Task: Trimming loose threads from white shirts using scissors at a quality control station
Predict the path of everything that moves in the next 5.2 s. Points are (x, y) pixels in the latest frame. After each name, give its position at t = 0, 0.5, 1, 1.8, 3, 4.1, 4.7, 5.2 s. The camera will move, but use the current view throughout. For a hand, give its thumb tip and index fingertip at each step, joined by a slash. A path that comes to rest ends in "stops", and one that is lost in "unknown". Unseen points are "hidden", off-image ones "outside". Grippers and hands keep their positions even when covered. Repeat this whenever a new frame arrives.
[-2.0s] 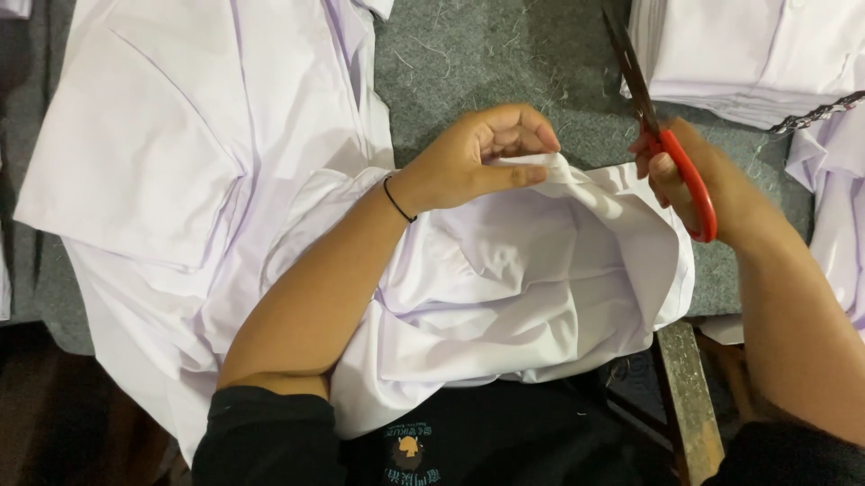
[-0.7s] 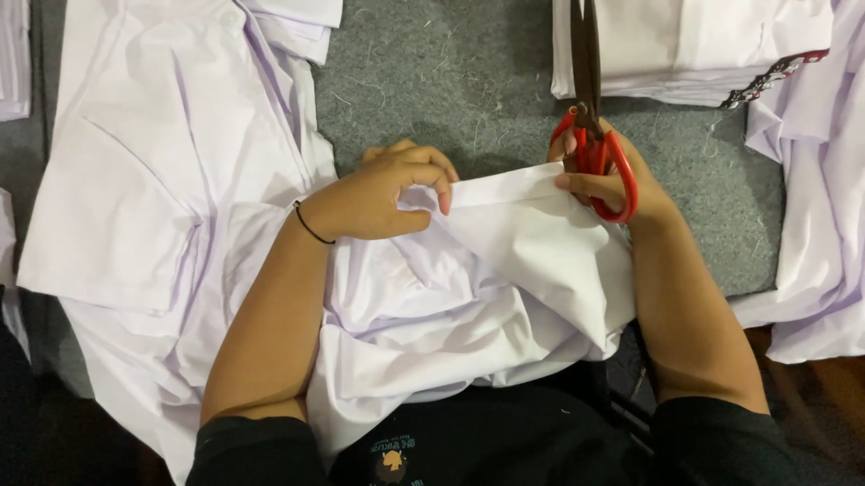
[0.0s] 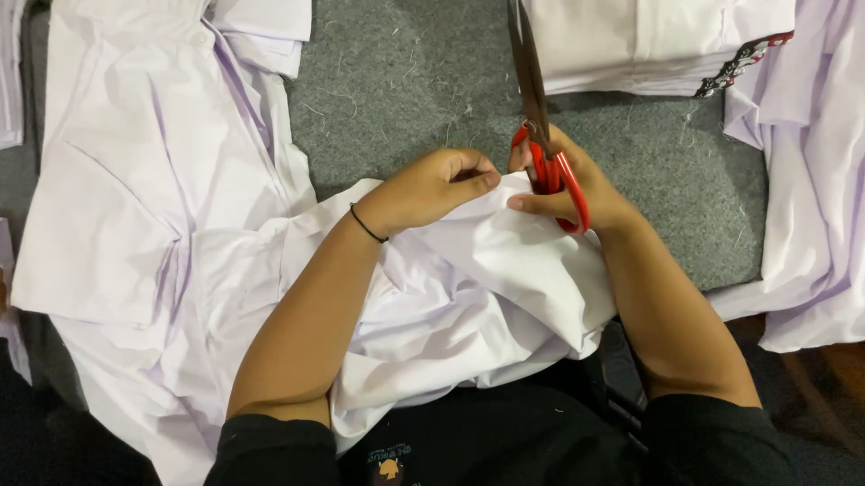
red-handled scissors: (539, 135) (536, 135) (538, 123) (559, 263) (549, 266) (542, 268) (544, 271) (537, 273)
white shirt: (439, 297) (431, 290) (416, 294) (397, 294) (393, 298) (389, 301) (380, 300) (380, 303)
left hand: (496, 180)/(501, 185) (490, 190)/(500, 191) (492, 201)/(496, 183) (486, 198)/(485, 192) (487, 197)/(485, 190) (480, 172)/(492, 181) (471, 175)/(482, 183) (473, 177)/(479, 185)
right hand: (506, 214)/(518, 166) (507, 205)/(519, 158) (541, 184)/(527, 143) (609, 289)/(569, 324) (604, 290)/(594, 320) (583, 304)/(536, 300) (593, 307)/(537, 298) (561, 322)/(528, 293)

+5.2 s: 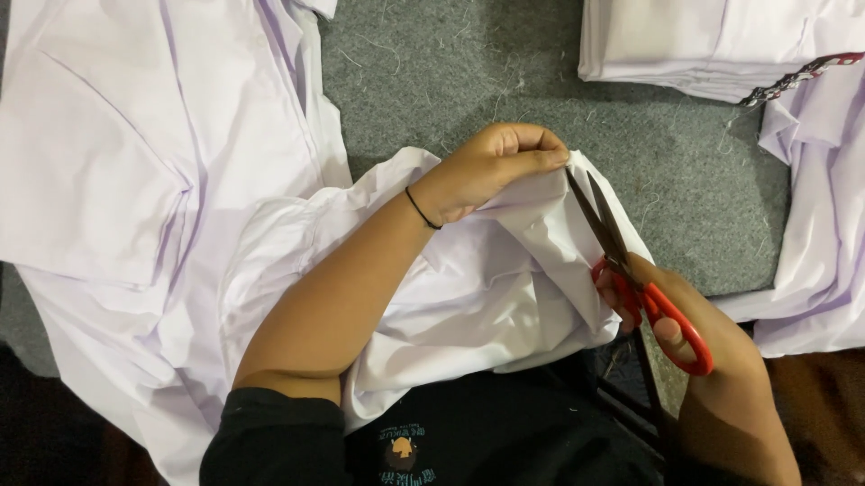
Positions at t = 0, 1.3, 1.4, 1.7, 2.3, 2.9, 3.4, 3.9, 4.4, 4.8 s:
red-handled scissors: (622, 267) (626, 266) (625, 266) (623, 267) (666, 236) (643, 246) (665, 249) (671, 219) (678, 201) (670, 196)
left hand: (564, 159)/(566, 168) (573, 185)/(568, 175) (572, 185)/(568, 174) (566, 185)/(560, 174) (579, 192)/(599, 162) (566, 177)/(586, 175) (566, 148)/(567, 146) (543, 140)/(560, 136) (556, 168)/(552, 132) (559, 180)/(560, 137)
right hand: (672, 323)/(592, 286) (739, 291)/(603, 316) (737, 294)/(611, 320) (732, 295)/(623, 323) (756, 288)/(618, 281) (725, 297)/(601, 286) (645, 314)/(667, 256) (630, 286)/(698, 214) (642, 273)/(729, 193) (649, 274)/(703, 170)

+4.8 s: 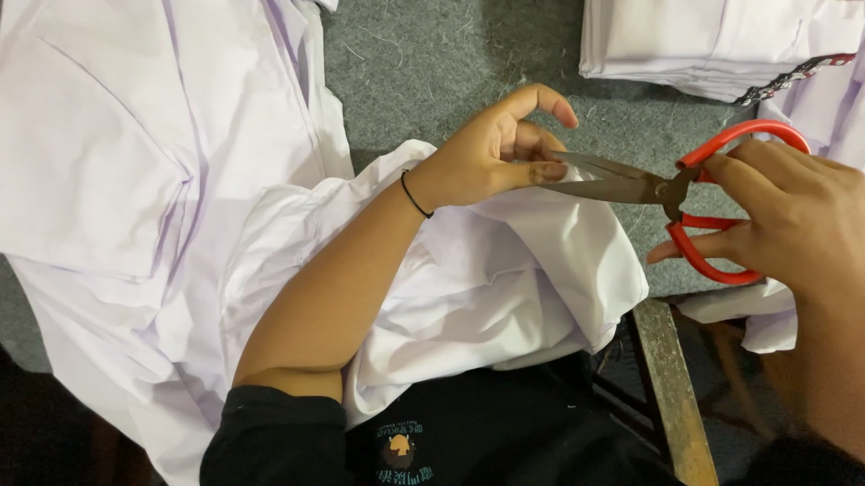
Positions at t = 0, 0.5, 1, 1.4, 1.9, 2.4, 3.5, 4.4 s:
red-handled scissors: (670, 192) (668, 188) (664, 187) (661, 188) (661, 184) (662, 185) (660, 136) (626, 157)
left hand: (565, 173)/(568, 131) (560, 178)/(567, 139) (564, 177)/(567, 139) (562, 185)/(574, 140) (558, 180)/(574, 130) (558, 177)/(568, 128) (571, 185)/(579, 140) (556, 183)/(568, 195)
right hand: (649, 268)/(703, 166) (645, 254)/(701, 169) (644, 245)/(703, 168) (652, 256)/(694, 170) (653, 246)/(692, 169) (647, 245)/(684, 166) (583, 207)/(629, 179) (557, 209)/(599, 180)

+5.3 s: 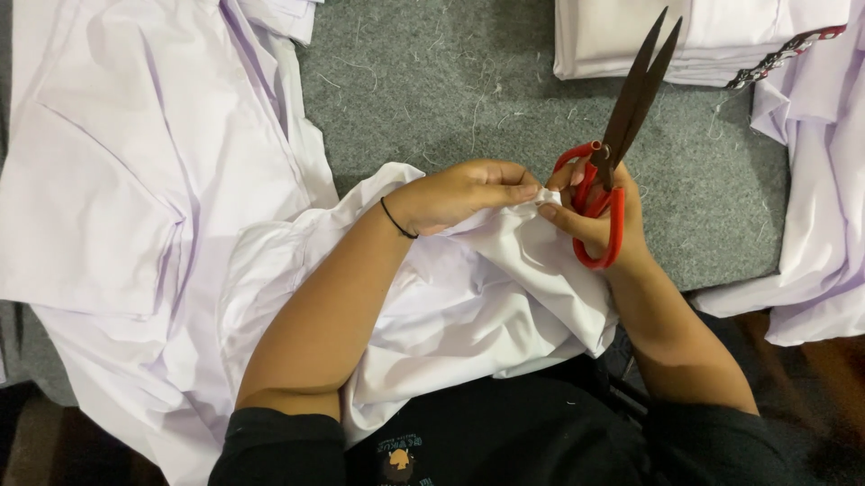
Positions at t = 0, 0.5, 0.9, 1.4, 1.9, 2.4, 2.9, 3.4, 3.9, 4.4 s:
red-handled scissors: (605, 159) (696, 180) (611, 277) (607, 282) (611, 280) (614, 280) (614, 276) stops
left hand: (536, 189)/(548, 201) (521, 161)/(528, 171) (525, 167)/(532, 176) (527, 173)/(527, 184) (525, 172)/(533, 179) (528, 176)/(537, 176) stops
right hand: (541, 208)/(577, 181) (745, 249)/(639, 229) (686, 306)/(634, 332) (681, 308)/(638, 333) (686, 301)/(640, 330) (689, 300)/(639, 331) (693, 297)/(643, 332) (686, 299)/(640, 332) (690, 293)/(640, 333) (694, 292)/(643, 330)

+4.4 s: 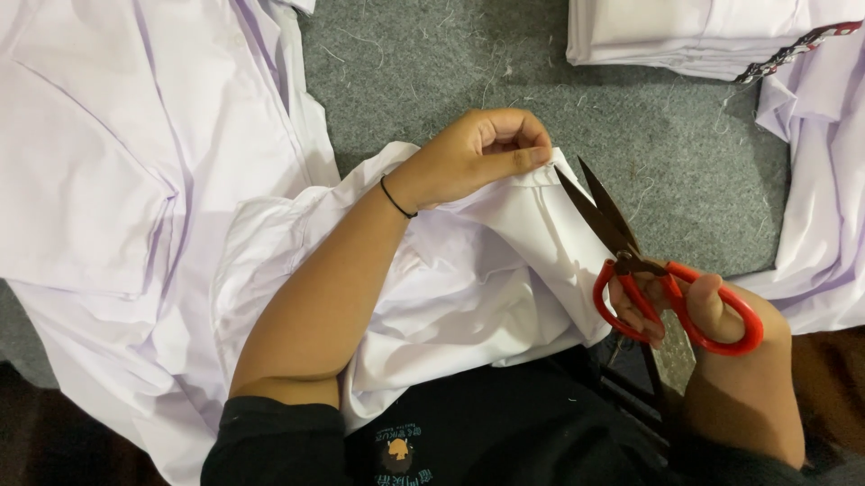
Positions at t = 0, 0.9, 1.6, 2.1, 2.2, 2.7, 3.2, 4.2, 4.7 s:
red-handled scissors: (630, 262) (627, 257) (626, 254) (622, 250) (621, 250) (619, 247) (618, 236) (618, 223) (618, 237)
left hand: (547, 158)/(548, 161) (550, 160)/(552, 160) (548, 153)/(555, 154) (548, 147)/(554, 159) (546, 147)/(548, 161) (544, 141)/(548, 160) (540, 140)/(540, 155) (531, 132)/(537, 149) (540, 136)/(543, 147)
right hand: (713, 279)/(649, 319) (702, 280)/(639, 316) (699, 280)/(619, 309) (683, 281)/(616, 300) (673, 288)/(605, 289) (654, 298)/(600, 271) (608, 300)/(633, 264) (596, 286)/(632, 231) (645, 290)/(615, 263)

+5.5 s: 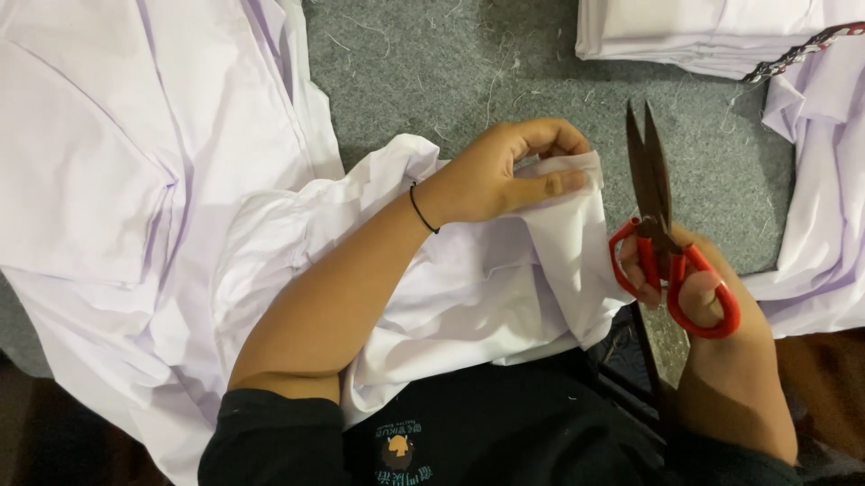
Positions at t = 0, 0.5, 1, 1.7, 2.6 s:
red-handled scissors: (655, 229) (662, 217) stops
left hand: (580, 187)/(586, 165) (576, 178)/(583, 168) (573, 181)/(586, 169) (570, 183)/(586, 173) (564, 196)/(580, 198)
right hand: (715, 284)/(626, 259) (619, 282)/(679, 220) (614, 258)/(692, 216) (626, 267)/(694, 221) (632, 262)/(699, 201)

